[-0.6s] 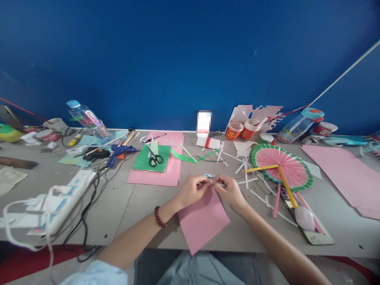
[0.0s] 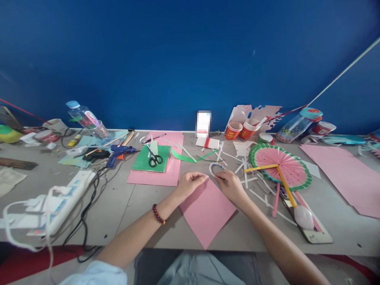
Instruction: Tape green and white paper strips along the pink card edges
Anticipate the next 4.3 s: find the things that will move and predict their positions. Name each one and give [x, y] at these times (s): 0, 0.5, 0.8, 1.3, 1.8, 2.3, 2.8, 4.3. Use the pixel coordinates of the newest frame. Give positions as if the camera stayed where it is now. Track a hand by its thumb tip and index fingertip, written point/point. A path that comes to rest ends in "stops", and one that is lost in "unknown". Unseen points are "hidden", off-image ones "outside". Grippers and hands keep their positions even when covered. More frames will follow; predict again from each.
pink square card: [207, 211] [206, 214] [205, 213] [209, 216] [210, 208] [213, 200] [209, 213] [211, 200]
white tape backing strip: hidden hidden hidden hidden [209, 181] [209, 176] [195, 192] [208, 176]
left hand: [208, 177]/[208, 178] [211, 179]/[208, 172] [210, 179]/[207, 172] [211, 179]/[210, 171] [212, 186]/[204, 191] [204, 181]/[204, 186] [210, 186]/[208, 189] [205, 183]/[200, 189]
right hand: [217, 177]/[212, 177] [221, 179]/[214, 177] [220, 175]/[214, 178] [210, 182]/[210, 183] [217, 176]/[219, 179] [222, 171]/[223, 174] [211, 179]/[213, 180] [221, 171]/[222, 175]

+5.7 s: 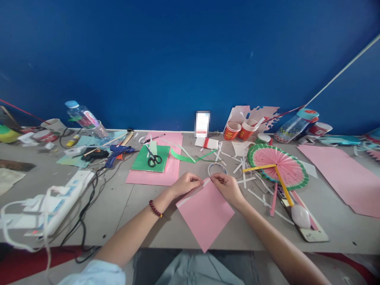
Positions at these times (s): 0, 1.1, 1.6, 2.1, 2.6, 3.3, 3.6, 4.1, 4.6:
pink square card: [205, 213] [213, 186] [215, 198] [214, 200] [214, 200] [218, 195] [222, 188] [219, 185] [216, 178]
white tape backing strip: [192, 192] [212, 166] [202, 174] hidden hidden [211, 168] [243, 156] [247, 151] hidden
left hand: [203, 184]/[204, 188] [202, 172]/[199, 180] [206, 178]/[206, 183] [206, 180]/[205, 186] [206, 179]/[206, 185] [207, 180]/[210, 183] [204, 176]/[207, 179] [200, 174]/[202, 176] [197, 170]/[199, 171]
right hand: [212, 178]/[210, 180] [230, 168]/[232, 159] [204, 173]/[200, 176] [205, 178]/[200, 177] [206, 175]/[201, 177] [216, 166]/[214, 168] [262, 146]/[261, 149] [246, 149]/[246, 148] [228, 157]/[225, 158]

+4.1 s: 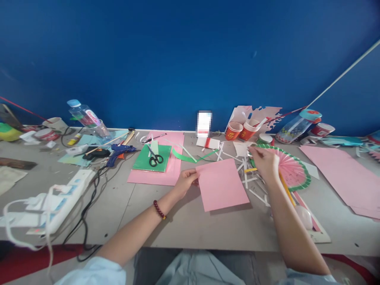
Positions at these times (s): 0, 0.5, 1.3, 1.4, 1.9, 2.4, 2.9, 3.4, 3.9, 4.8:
pink square card: [221, 185] [218, 178] [218, 204] [219, 203] [218, 202] [213, 208] [213, 201] [202, 201] [196, 193] [202, 196]
roll of double-sided tape: [218, 168] [218, 168] [218, 168] [218, 168] [218, 168] [218, 168] [218, 168] [223, 172] [229, 171] [232, 171]
left hand: [202, 174]/[204, 177] [199, 170]/[201, 171] [206, 175]/[207, 181] [206, 175]/[207, 181] [205, 174]/[203, 183] [203, 175]/[199, 184] [201, 173]/[202, 179] [195, 173]/[192, 179] [174, 179]/[173, 177] [185, 198]/[194, 193]
right hand: [249, 149]/[249, 149] [230, 157]/[227, 158] [212, 177]/[206, 177] [211, 176]/[205, 176] [211, 176]/[204, 176] [207, 182]/[203, 181] [214, 170]/[211, 173] [220, 174]/[223, 176] [219, 167]/[217, 166] [199, 160]/[196, 162]

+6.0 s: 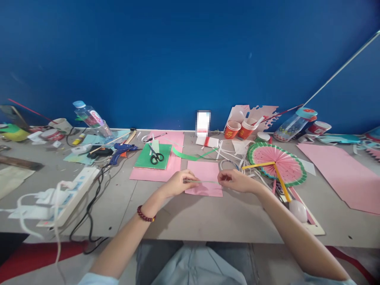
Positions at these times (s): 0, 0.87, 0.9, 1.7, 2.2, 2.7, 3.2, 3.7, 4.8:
narrow green paper strip: [206, 181] [210, 189] stops
left hand: [201, 184]/[202, 184] [207, 187]/[209, 187] [207, 186]/[208, 187] [206, 190]/[208, 190] stops
right hand: [222, 182]/[221, 185] [222, 188]/[219, 191] [222, 188]/[219, 190] [224, 191]/[223, 194] stops

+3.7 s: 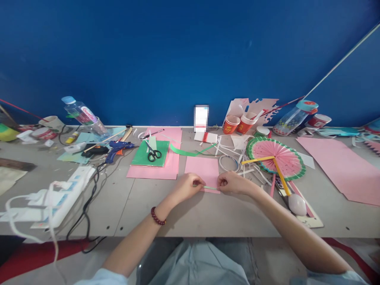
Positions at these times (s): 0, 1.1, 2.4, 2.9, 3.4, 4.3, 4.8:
narrow green paper strip: [210, 188] [210, 188] [210, 189] [210, 189] [211, 185] [215, 204] [210, 190]
left hand: [200, 185]/[205, 186] [201, 186]/[206, 187] [199, 187]/[206, 188] [200, 187]/[206, 188] [201, 186]/[205, 186] [205, 194]/[207, 198] [204, 186]/[206, 188]

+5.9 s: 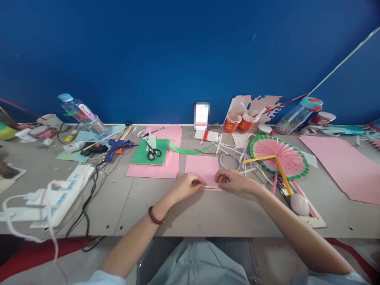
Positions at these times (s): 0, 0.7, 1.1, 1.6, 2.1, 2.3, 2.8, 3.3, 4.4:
right hand: [222, 185]/[217, 183] [223, 186]/[218, 185] [224, 186]/[218, 186] [222, 186]/[222, 186] [227, 182]/[222, 186] [229, 189]/[218, 187] [226, 201]/[216, 190] [224, 203]/[214, 190] [222, 202]/[211, 188]

